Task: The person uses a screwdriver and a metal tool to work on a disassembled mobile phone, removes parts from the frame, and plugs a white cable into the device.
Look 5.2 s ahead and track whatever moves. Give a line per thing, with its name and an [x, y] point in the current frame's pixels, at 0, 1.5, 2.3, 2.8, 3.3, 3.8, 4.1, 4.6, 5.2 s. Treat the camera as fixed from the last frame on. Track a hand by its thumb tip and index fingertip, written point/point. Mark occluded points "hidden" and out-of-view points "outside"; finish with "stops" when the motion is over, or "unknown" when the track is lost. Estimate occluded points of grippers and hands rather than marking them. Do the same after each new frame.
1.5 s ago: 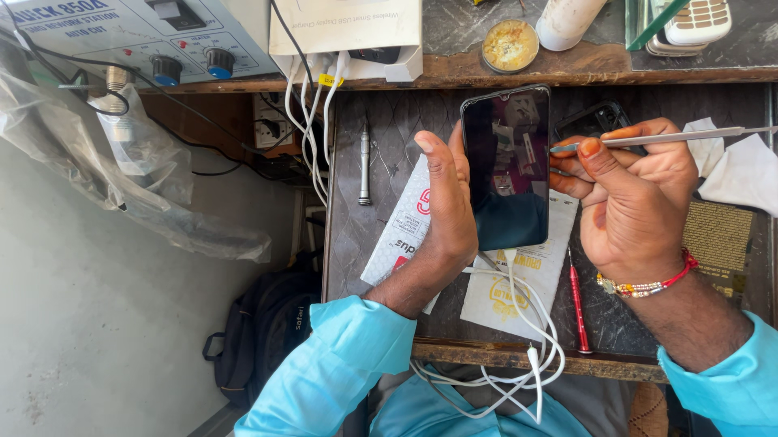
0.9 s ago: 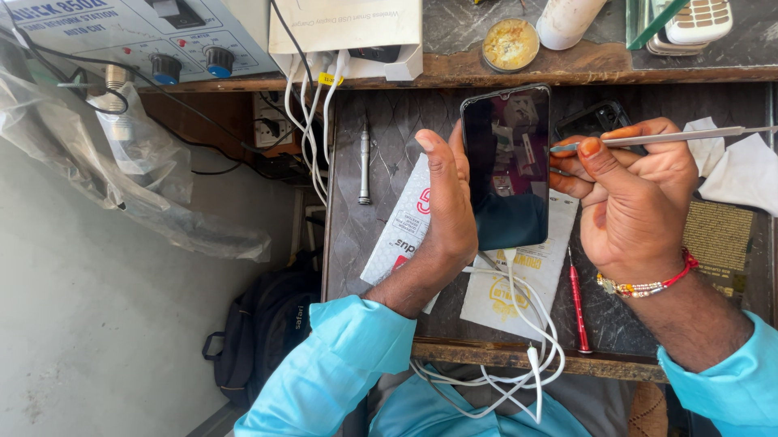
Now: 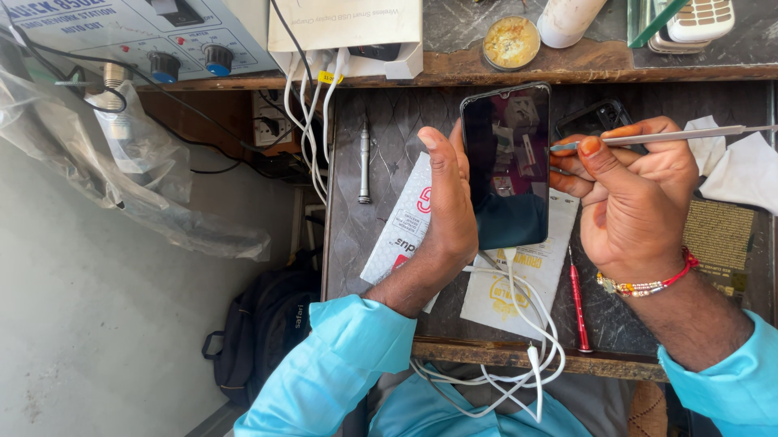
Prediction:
black smartphone: [507, 166] [515, 165] [517, 167] [493, 161] [510, 158] [528, 159] [531, 163] [538, 158] [539, 159]
thin metal pry tool: [663, 137] [737, 121] [665, 305] hidden hidden hidden hidden hidden hidden
left hand: [423, 142]/[468, 109] [432, 133]/[494, 103] [433, 129]/[496, 100] [403, 130]/[481, 98] [421, 132]/[492, 95] [444, 132]/[503, 97] [460, 125]/[519, 116] [484, 123]/[515, 158] [484, 124]/[512, 162]
right hand: [593, 141]/[618, 136] [687, 149]/[712, 136] [693, 326]/[684, 312] [606, 137]/[514, 174] [570, 142]/[489, 166] [594, 135]/[496, 166] [609, 140]/[489, 179] [617, 140]/[500, 160] [616, 141]/[504, 154]

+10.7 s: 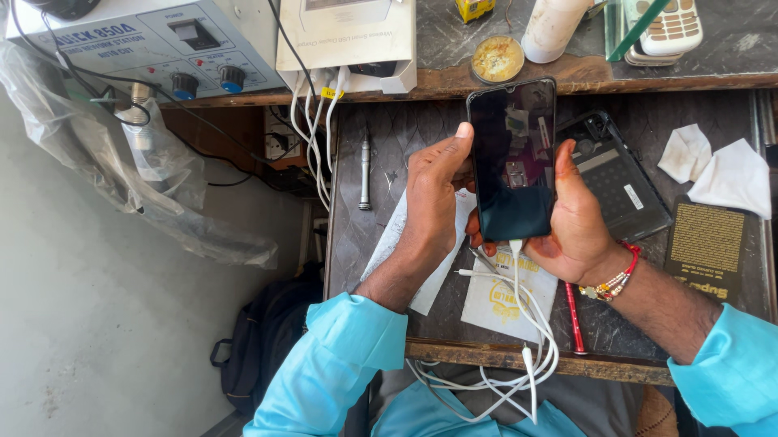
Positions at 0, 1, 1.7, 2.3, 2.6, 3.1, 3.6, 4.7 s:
black smartphone: [513, 160] [513, 160] [511, 160] [506, 167] [521, 173] [566, 203] [521, 217] [448, 201]
white charging cable: [534, 346] [534, 346] [534, 346] [534, 346] [534, 346] [528, 362] [469, 365] [376, 387]
left hand: [462, 128]/[489, 163] [462, 129]/[489, 163] [462, 128]/[489, 164] [459, 127]/[488, 153] [472, 129]/[500, 158] [479, 276]/[498, 248] [357, 334]/[380, 316] [308, 344]/[322, 334]
right hand: [578, 139]/[480, 162] [576, 140]/[480, 162] [576, 140]/[480, 160] [561, 153]/[482, 176] [530, 229]/[505, 209] [581, 275]/[560, 242] [552, 289]/[530, 254] [514, 293]/[533, 247]

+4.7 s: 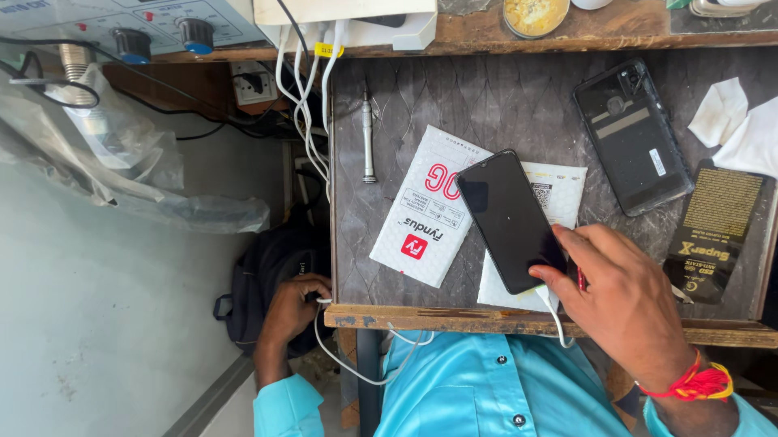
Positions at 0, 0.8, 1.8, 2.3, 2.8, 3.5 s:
black smartphone: [511, 221] [531, 230] stops
white charging cable: [395, 352] [555, 319] stops
black phone back cover: [632, 137] [632, 137] [572, 184] [552, 200] [555, 218] [557, 221]
left hand: [316, 305]/[329, 295] [288, 263]/[288, 254] [518, 134]/[509, 102] [537, 166]/[541, 129] [543, 181]/[552, 142] [545, 187]/[551, 147]
right hand: [538, 272]/[559, 226] [598, 205]/[714, 144] [576, 246]/[666, 181] [565, 263]/[632, 196] [565, 172]/[588, 147] [577, 165]/[585, 149]

